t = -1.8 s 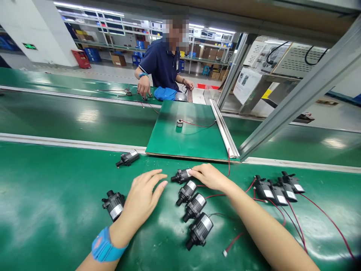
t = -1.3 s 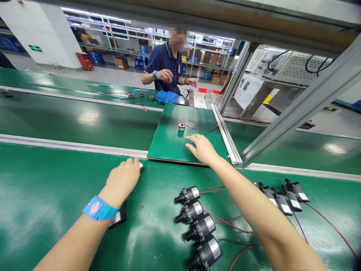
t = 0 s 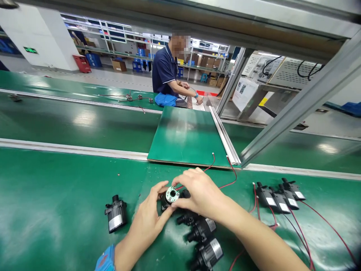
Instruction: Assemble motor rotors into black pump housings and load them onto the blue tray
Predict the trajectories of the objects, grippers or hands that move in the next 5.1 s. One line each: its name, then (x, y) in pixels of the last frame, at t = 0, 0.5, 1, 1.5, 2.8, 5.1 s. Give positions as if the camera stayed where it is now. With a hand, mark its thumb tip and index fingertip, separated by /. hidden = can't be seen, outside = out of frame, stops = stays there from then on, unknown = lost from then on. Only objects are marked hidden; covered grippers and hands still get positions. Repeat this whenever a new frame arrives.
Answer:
black pump housing: (167, 199) (168, 199) (160, 193) (180, 179) (208, 180) (208, 180)
motor rotor with green circuit board and wires: (172, 194) (168, 194) (160, 190) hidden hidden hidden
bunch of three black wired pumps: (203, 230) (203, 230) (203, 230) (203, 230) (203, 230) (219, 187)
left hand: (172, 204)/(167, 184) (169, 203)/(164, 187) (163, 201)/(169, 195) (185, 177)/(185, 174) (168, 223)/(188, 206) unknown
right hand: (172, 210)/(174, 188) (167, 214)/(166, 188) (163, 207)/(162, 189) (194, 175)/(189, 176) outside/(233, 257) (194, 184)/(208, 169)

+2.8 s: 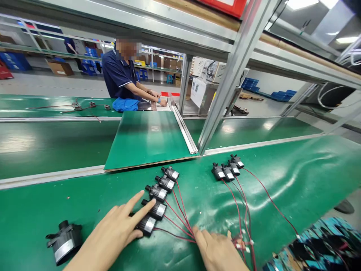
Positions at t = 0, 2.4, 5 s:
bunch of three black wired pumps: (155, 209) (168, 173) hidden
right hand: (204, 242)/(195, 230) (156, 181)/(170, 165) unknown

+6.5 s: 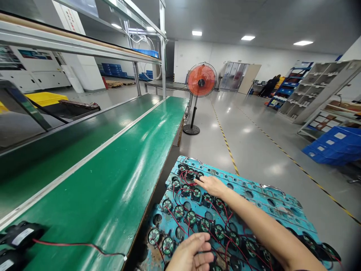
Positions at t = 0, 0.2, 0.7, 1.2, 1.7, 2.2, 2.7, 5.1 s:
black pump with red wires: hidden hidden hidden hidden hidden hidden outside (210, 179)
black pump housing: hidden hidden hidden hidden hidden outside outside (225, 191)
black pump with red wires: hidden hidden hidden hidden hidden outside hidden (235, 195)
left hand: (204, 233)/(207, 235) (203, 235)/(206, 238) (187, 184)/(189, 183) (181, 178)/(179, 175) (156, 184)/(160, 181) outside unknown

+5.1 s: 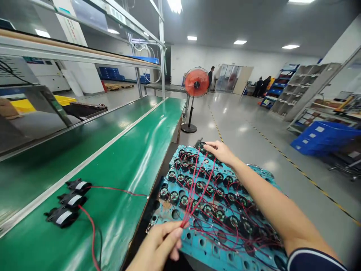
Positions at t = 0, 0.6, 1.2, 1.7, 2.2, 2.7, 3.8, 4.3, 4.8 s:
black pump with red wires: (201, 146) (202, 161) stops
black pump housing: (209, 151) (209, 162) stops
black pump with red wires: (217, 157) (215, 166) (218, 167) stops
left hand: (184, 230)/(188, 235) (211, 188)/(214, 196) (216, 186)/(218, 192) (216, 187)/(218, 192) (220, 186)/(220, 190) (218, 186)/(220, 187) (214, 197)/(215, 204) unknown
right hand: (202, 147)/(201, 146) (203, 159)/(206, 162) (208, 159)/(208, 158) (213, 149)/(213, 156) (220, 153)/(217, 161) (214, 172)/(209, 173) (218, 177)/(223, 177) (169, 172)/(164, 168) (86, 192)/(64, 185)

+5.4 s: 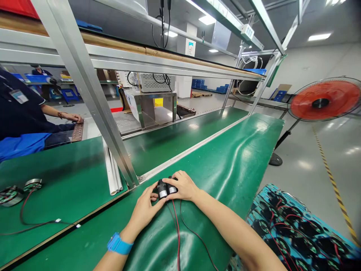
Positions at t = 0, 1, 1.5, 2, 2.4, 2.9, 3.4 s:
bunch of three black wired pumps: (170, 187) (166, 188) (349, 231) outside outside outside outside
right hand: (165, 202)/(163, 180) (159, 196)/(168, 181) (337, 232)/(332, 214) outside outside outside outside

